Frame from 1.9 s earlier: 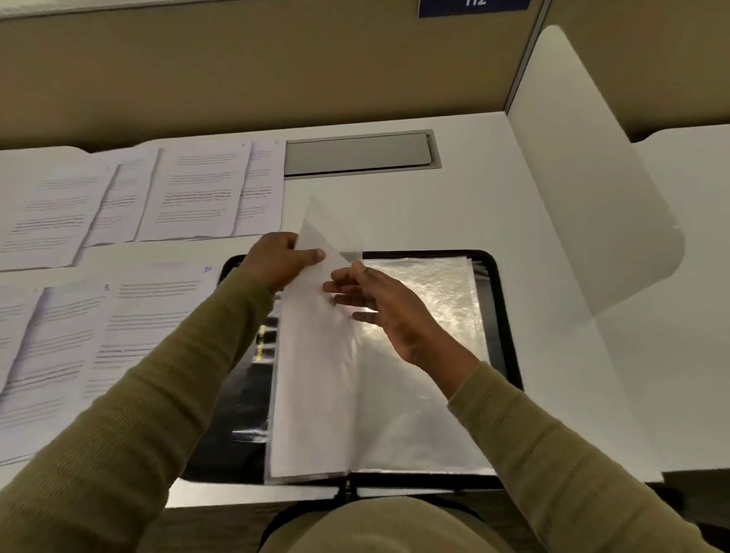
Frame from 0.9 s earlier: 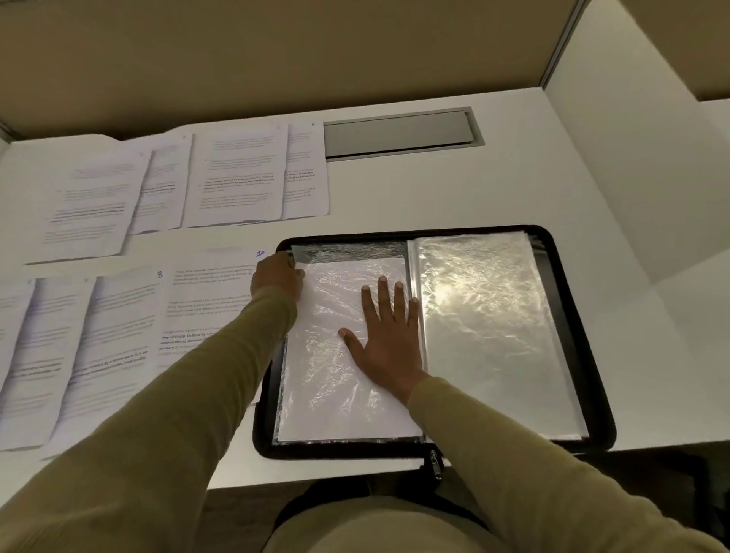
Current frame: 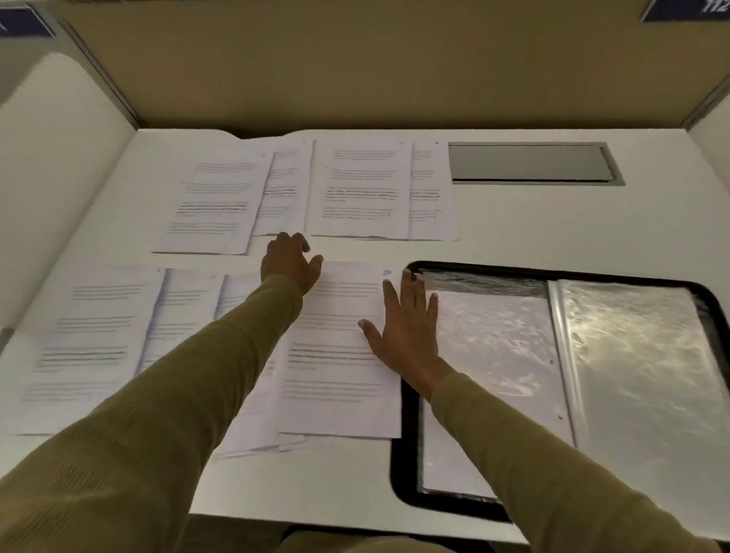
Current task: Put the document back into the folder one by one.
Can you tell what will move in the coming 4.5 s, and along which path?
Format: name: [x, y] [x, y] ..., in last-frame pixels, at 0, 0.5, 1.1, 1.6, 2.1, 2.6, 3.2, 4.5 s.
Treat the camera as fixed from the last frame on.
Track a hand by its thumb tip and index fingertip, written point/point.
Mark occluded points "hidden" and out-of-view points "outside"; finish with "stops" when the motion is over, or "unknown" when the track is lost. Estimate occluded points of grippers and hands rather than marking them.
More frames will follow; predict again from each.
clear plastic sleeve: [650, 393] [650, 393] [650, 393] [650, 393] [650, 393] [650, 393] [650, 407] [663, 405]
printed sheet numbered 2: [217, 198] [214, 193] [214, 199] [308, 220] [507, 310] [643, 312] outside [661, 208]
left hand: [320, 255]/[305, 251] [248, 241]/[216, 225] [221, 224]/[219, 217] [328, 257]/[327, 253] [571, 383]/[565, 377] [601, 332]/[585, 309] [607, 287]/[598, 282] [637, 286]/[631, 280]
right hand: [362, 319]/[388, 282] [290, 300]/[316, 263] [290, 296]/[317, 265] [356, 212]/[341, 238] [542, 317]/[532, 308] [701, 313]/[690, 299] outside [702, 231]/[705, 218]

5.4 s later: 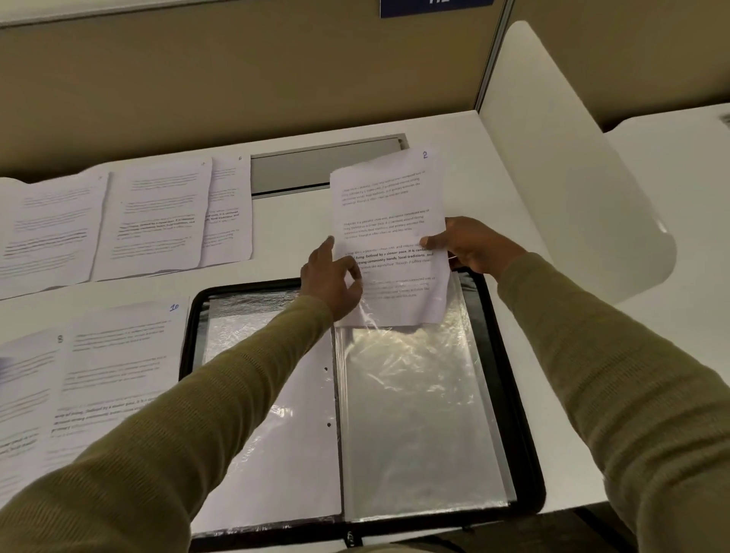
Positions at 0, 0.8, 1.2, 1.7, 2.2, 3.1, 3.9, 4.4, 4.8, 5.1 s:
clear plastic sleeve: [419, 393] [420, 400] [419, 400] [419, 400] [414, 402] [409, 393] [416, 395] [417, 405] [307, 416] [259, 417]
printed sheet numbered 2: [390, 239] [393, 240] [396, 244] [395, 253] [398, 272] [406, 372] [416, 400] [417, 413] [307, 423] [260, 425]
left hand: [361, 282]/[356, 276] [433, 293]/[423, 284] [438, 296]/[430, 285] [438, 261]/[431, 257] [400, 221]/[390, 196] [397, 269]/[399, 271] [400, 271]/[407, 278] [432, 276]/[398, 278] [303, 293]/[289, 284] [232, 316]/[211, 316]
right hand: [418, 245]/[418, 235] [423, 254]/[426, 249] [425, 253]/[429, 249] [434, 265]/[431, 265] [446, 288]/[451, 279] [451, 287]/[455, 280] [455, 304]/[455, 308] [434, 332]/[431, 338] [325, 346]/[316, 339] [272, 406]/[292, 340]

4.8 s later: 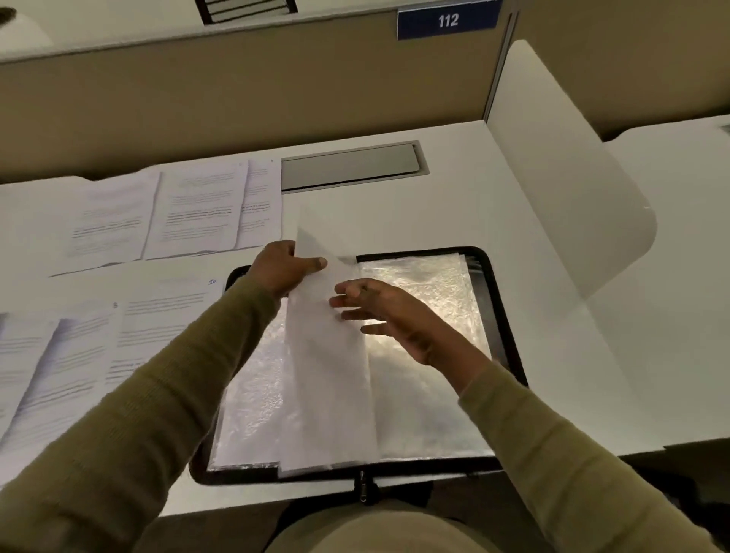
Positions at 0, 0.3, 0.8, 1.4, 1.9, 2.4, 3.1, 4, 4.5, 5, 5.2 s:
clear plastic sleeve: [326, 359] [284, 368] [291, 365] [297, 364] stops
printed sheet numbered 2: [326, 365] [284, 375] [291, 374] [297, 372] stops
printed sheet numbered 3: [108, 221] [108, 221] [108, 221] [108, 221] [127, 225] [129, 231] [134, 232] [301, 274] [420, 264] [476, 187] [473, 168]
left hand: [326, 256]/[314, 252] [263, 280]/[245, 283] [250, 303]/[237, 306] [181, 278]/[168, 278] [127, 262]/[105, 243] [117, 262]/[115, 241] [97, 240]/[106, 238] [278, 305]/[294, 296] [385, 291]/[380, 270] [404, 272]/[398, 258] [397, 265]/[393, 261]
right hand: [344, 288]/[336, 291] [296, 353]/[314, 303] [295, 363]/[313, 316] [203, 326]/[224, 286] [151, 316]/[185, 283] [158, 320]/[187, 288] [154, 317]/[189, 286] [314, 265]/[312, 264] [456, 264]/[449, 251] [520, 209]/[517, 192] [504, 203]/[505, 182]

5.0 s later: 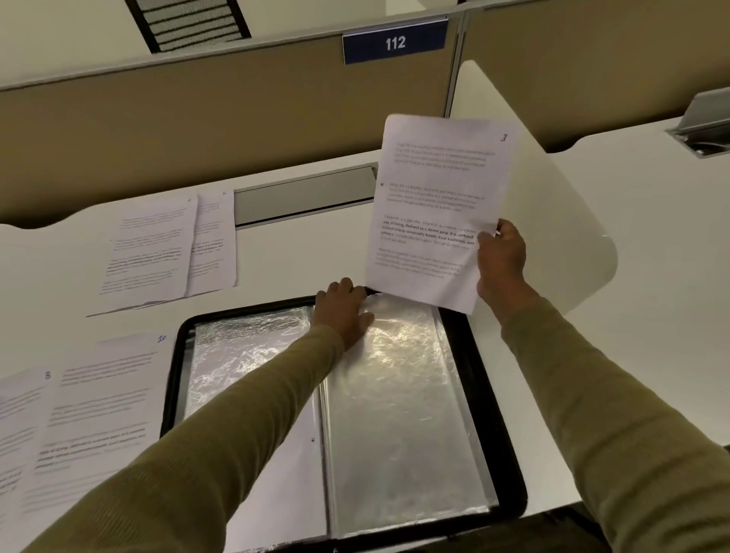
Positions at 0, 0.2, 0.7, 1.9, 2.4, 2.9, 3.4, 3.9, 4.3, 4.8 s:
printed sheet numbered 3: [439, 212] [435, 191] [407, 154] [374, 228] [367, 238] [363, 274] [374, 289] [376, 305] [385, 354] [394, 393]
left hand: [371, 311]/[364, 294] [363, 303]/[359, 298] [363, 300]/[364, 301] [361, 301]/[358, 292] [332, 299]/[334, 299] [361, 297]/[358, 292] [377, 257]/[365, 233] [369, 236]/[367, 234] [370, 272]/[370, 274] [395, 294]/[382, 294]
right hand: [484, 240]/[479, 222] [467, 234]/[466, 212] [428, 214]/[432, 198] [418, 244]/[413, 233] [415, 246]/[407, 235] [400, 272]/[393, 265] [409, 299]/[420, 289] [424, 307]/[432, 295] [425, 307]/[432, 300] [431, 299]/[435, 294]

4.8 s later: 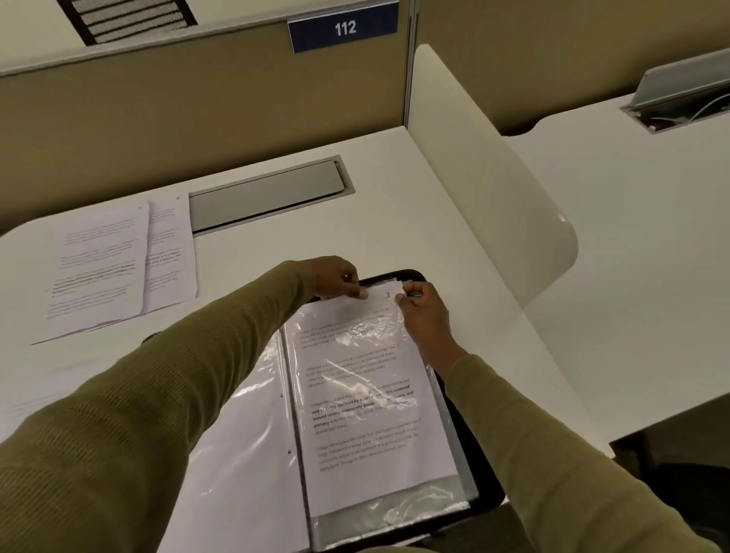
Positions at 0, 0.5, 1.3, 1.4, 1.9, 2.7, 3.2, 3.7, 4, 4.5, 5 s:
clear plastic sleeve: [371, 405] [375, 405] [244, 444] [230, 451] [218, 450] [224, 446] [225, 445] [234, 446] stops
printed sheet numbered 3: [367, 397] [376, 411] [245, 453] [232, 461] [220, 460] [229, 453] [230, 453] [235, 455] stops
printed sheet numbered 4: [97, 269] [97, 269] [97, 269] [97, 269] [97, 269] [94, 267] [91, 274] [200, 324] [300, 347] [396, 300] [408, 176]
left hand: [364, 293]/[351, 293] [355, 294]/[356, 295] [245, 307]/[241, 320] [211, 327]/[207, 335] [153, 349]/[155, 363] [101, 326]/[92, 298] [71, 305]/[87, 302] [182, 371]/[195, 358] [301, 425]/[313, 410] [315, 318]/[310, 300] [320, 303]/[321, 301]
right hand: [400, 295]/[405, 290] [396, 320]/[402, 326] [214, 341]/[221, 343] [183, 362]/[193, 360] [165, 447]/[195, 386] [167, 441]/[198, 383] [163, 442]/[202, 382] [245, 323]/[229, 354] [343, 339]/[340, 341] [453, 291]/[441, 288] [441, 232]/[440, 217]

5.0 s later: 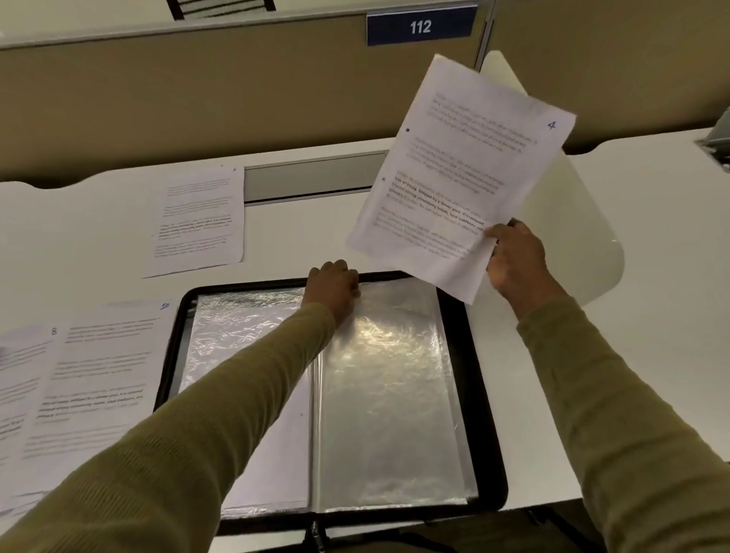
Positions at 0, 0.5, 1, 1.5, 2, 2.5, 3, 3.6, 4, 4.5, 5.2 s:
printed sheet numbered 4: [459, 177] [437, 174] [397, 175] [388, 215] [373, 231] [369, 255] [370, 271] [373, 292] [375, 341] [380, 383] [387, 396]
left hand: [353, 285]/[353, 284] [368, 289]/[370, 288] [380, 283]/[382, 282] [349, 292]/[349, 284] [335, 284]/[336, 283] [357, 279]/[351, 274] [373, 237]/[359, 208] [382, 220]/[375, 216] [374, 252]/[372, 254] [376, 280]/[374, 283] [387, 274]/[384, 276]
right hand: [483, 234]/[484, 220] [438, 227]/[445, 207] [416, 233]/[417, 214] [423, 244]/[415, 226] [410, 254]/[400, 240] [407, 268]/[405, 264] [426, 298]/[431, 284] [426, 297]/[433, 284] [427, 298]/[432, 285] [428, 297]/[433, 284] [422, 298]/[425, 301]

